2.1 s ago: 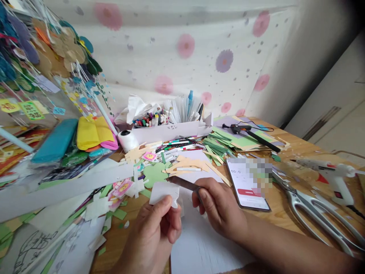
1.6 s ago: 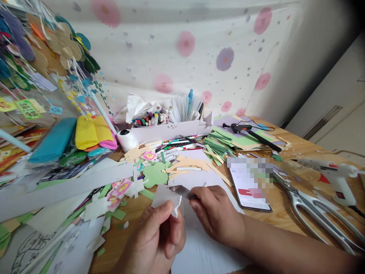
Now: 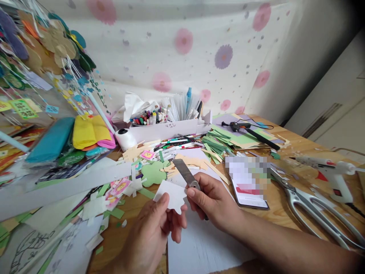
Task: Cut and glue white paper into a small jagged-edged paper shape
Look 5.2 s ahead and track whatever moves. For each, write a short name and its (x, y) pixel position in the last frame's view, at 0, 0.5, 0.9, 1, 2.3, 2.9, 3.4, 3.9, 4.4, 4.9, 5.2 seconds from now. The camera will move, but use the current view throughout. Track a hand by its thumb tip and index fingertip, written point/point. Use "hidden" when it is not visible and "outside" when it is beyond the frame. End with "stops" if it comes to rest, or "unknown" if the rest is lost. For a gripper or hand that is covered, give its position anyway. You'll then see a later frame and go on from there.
folded white paper with jagged edge: (171, 196) (165, 196) (158, 197) (158, 197) (163, 203) (160, 202) (157, 201) (150, 195) (153, 194) (160, 196) (162, 197)
metal utility knife blade: (190, 183) (190, 179) (179, 198) (179, 200) (178, 213) (177, 207) (180, 204) (179, 200) (184, 189) (185, 189) (184, 192)
left hand: (171, 192)/(181, 218) (178, 199)/(179, 211) (176, 202)/(177, 214) (175, 203)/(174, 221) (173, 210)/(179, 233) (170, 213)/(171, 234) (166, 209)/(171, 227) (166, 194)/(165, 211) (168, 191)/(172, 205) (173, 196)/(176, 215) (175, 199)/(177, 216)
right hand: (187, 188)/(192, 197) (189, 191)/(184, 196) (190, 205)/(178, 205) (189, 207)/(179, 208) (190, 218)/(181, 214) (188, 215)/(183, 216) (193, 213)/(185, 210) (192, 219)/(181, 207) (189, 193)/(185, 192) (190, 193)/(187, 199) (189, 195)/(183, 199)

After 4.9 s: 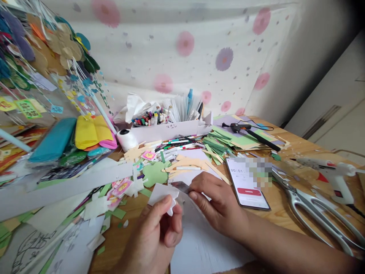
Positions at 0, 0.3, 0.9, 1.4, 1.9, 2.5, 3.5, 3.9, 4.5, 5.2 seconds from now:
folded white paper with jagged edge: (163, 196) (165, 197) (167, 200) (167, 201) (169, 197) (169, 198) (166, 199) (165, 198) (159, 194) (174, 196)
metal utility knife blade: (187, 189) (187, 192) (184, 195) (184, 195) (188, 191) (185, 201) (185, 204) (184, 202) (197, 173) (189, 202)
left hand: (176, 196)/(178, 215) (177, 198)/(180, 216) (177, 201)/(183, 221) (175, 199)/(182, 219) (183, 202)/(184, 213) (182, 201)/(189, 219) (179, 206)/(187, 222) (178, 205)/(184, 220) (172, 200)/(180, 213) (178, 199)/(181, 218)
right hand: (193, 193)/(189, 199) (192, 195)/(185, 199) (192, 198)/(184, 199) (192, 198)/(187, 203) (193, 194)/(191, 202) (195, 200)/(185, 201) (197, 200)/(187, 199) (195, 201)/(186, 198) (203, 180)/(196, 181) (193, 205)/(193, 214)

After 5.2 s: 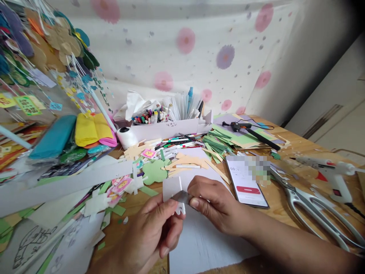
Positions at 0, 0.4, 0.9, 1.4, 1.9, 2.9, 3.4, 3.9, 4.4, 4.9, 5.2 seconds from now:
folded white paper with jagged edge: (173, 193) (176, 196) (178, 201) (173, 198) (173, 195) (165, 196) (165, 197) (157, 207) (178, 208) (178, 207) (177, 211)
metal utility knife blade: (188, 199) (186, 205) (185, 214) (188, 200) (183, 202) (186, 196) (187, 196) (212, 166) (190, 200) (187, 201) (187, 203)
left hand: (178, 196)/(180, 215) (178, 209)/(176, 224) (179, 204)/(178, 229) (177, 199)/(176, 227) (177, 202)/(182, 225) (170, 203)/(169, 245) (167, 202)/(176, 232) (164, 206)/(168, 249) (179, 201)/(178, 235) (176, 206)/(174, 239) (176, 205)/(174, 243)
right hand: (192, 202)/(192, 211) (190, 209)/(193, 220) (188, 218)/(198, 229) (193, 204)/(193, 214) (195, 204)/(186, 202) (197, 196)/(188, 192) (202, 194)/(191, 189) (211, 174)/(204, 175) (194, 202)/(191, 210) (191, 205)/(188, 213) (190, 207)/(189, 218)

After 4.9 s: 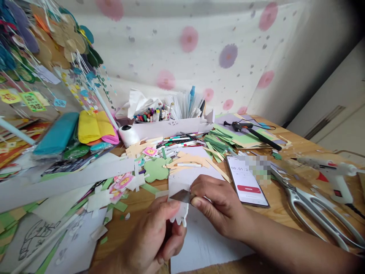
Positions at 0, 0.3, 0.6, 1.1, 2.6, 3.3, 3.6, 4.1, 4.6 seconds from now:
folded white paper with jagged edge: (180, 204) (179, 207) (179, 207) (177, 197) (175, 196) (159, 189) (174, 197) (178, 207) (178, 207)
metal utility knife blade: (189, 198) (189, 200) (188, 207) (191, 188) (186, 196) (197, 178) (194, 190) (192, 197) (192, 203)
left hand: (178, 202)/(176, 234) (178, 202)/(176, 238) (178, 205)/(175, 238) (180, 194)/(181, 219) (178, 200)/(175, 247) (163, 191)/(170, 219) (175, 197)/(176, 235) (180, 203)/(168, 246) (179, 202)/(170, 238)
right hand: (193, 201)/(190, 209) (193, 204)/(191, 214) (192, 211)/(194, 222) (197, 191)/(196, 200) (196, 198)/(188, 194) (206, 180)/(199, 178) (196, 191)/(195, 200) (195, 201)/(195, 210) (191, 202)/(197, 213)

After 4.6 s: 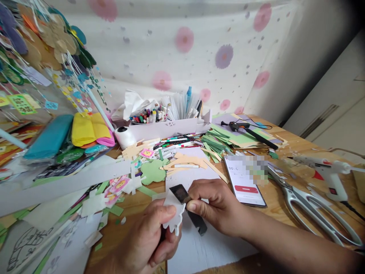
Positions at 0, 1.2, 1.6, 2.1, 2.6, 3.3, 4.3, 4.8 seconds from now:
folded white paper with jagged edge: (174, 210) (168, 193) (174, 200) (175, 209) (168, 204) (163, 200) (171, 211) (172, 217)
metal utility knife blade: (188, 206) (193, 189) (186, 185) (183, 196) (184, 189) (201, 172) (189, 194) (188, 199)
left hand: (175, 205)/(165, 243) (172, 195)/(177, 215) (179, 200)/(184, 225) (176, 209)/(187, 236) (171, 203)/(178, 230) (163, 201)/(164, 234) (171, 213)/(166, 250) (173, 217)/(164, 247)
right hand: (187, 206)/(193, 217) (194, 189)/(193, 199) (193, 191)/(184, 188) (192, 197)/(185, 193) (194, 191)/(186, 188) (204, 174)/(201, 179) (194, 198)/(192, 206) (194, 204)/(191, 209)

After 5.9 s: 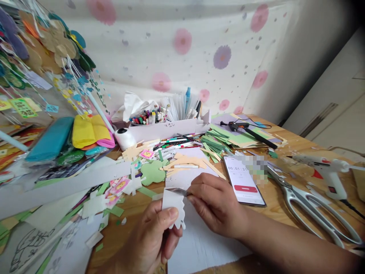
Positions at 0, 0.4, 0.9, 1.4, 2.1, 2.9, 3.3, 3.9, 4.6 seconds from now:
folded white paper with jagged edge: (174, 207) (173, 206) (174, 194) (171, 197) (171, 199) (146, 177) (167, 194) (171, 199) (168, 195)
metal utility knife blade: (184, 193) (195, 180) (190, 186) (186, 188) (183, 196) (185, 191) (182, 193) (183, 206) (182, 202)
left hand: (175, 206)/(176, 231) (177, 207)/(178, 229) (176, 196)/(174, 200) (172, 193)/(171, 212) (172, 196)/(161, 227) (158, 183)/(159, 198) (165, 194)/(164, 219) (168, 202)/(165, 224) (169, 198)/(166, 219)
right hand: (192, 198)/(185, 198) (197, 186)/(194, 191) (193, 188)/(194, 198) (193, 193)/(186, 193) (192, 197)/(185, 195) (194, 198)/(186, 195) (188, 198)/(186, 206) (184, 207)/(186, 218) (183, 206)/(190, 218)

